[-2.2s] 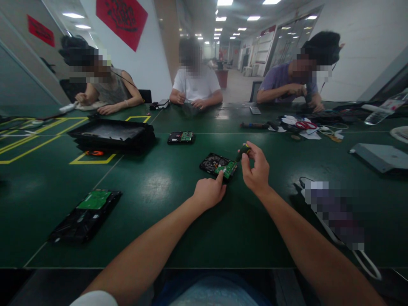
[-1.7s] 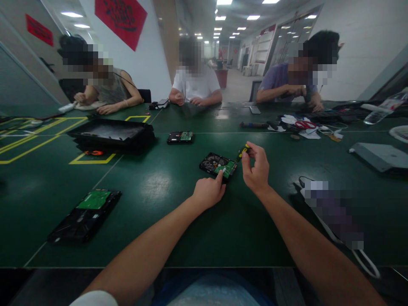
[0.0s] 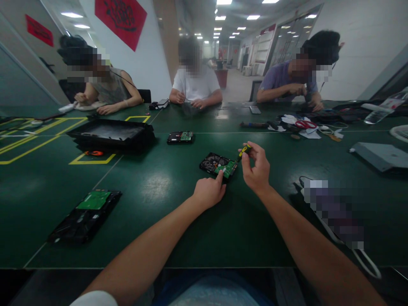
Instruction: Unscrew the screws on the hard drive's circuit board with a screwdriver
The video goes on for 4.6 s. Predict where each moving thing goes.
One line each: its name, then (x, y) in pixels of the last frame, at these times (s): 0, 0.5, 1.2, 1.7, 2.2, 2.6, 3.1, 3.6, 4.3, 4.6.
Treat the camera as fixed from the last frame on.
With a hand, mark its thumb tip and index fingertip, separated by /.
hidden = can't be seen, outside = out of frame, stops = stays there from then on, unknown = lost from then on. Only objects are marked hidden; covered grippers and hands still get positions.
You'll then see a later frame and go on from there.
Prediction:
right hand: (245, 155)/(249, 142) (239, 157)/(248, 141) (238, 157)/(248, 139) (237, 158)/(246, 139) (237, 158)/(246, 140) (238, 158)/(246, 140) stops

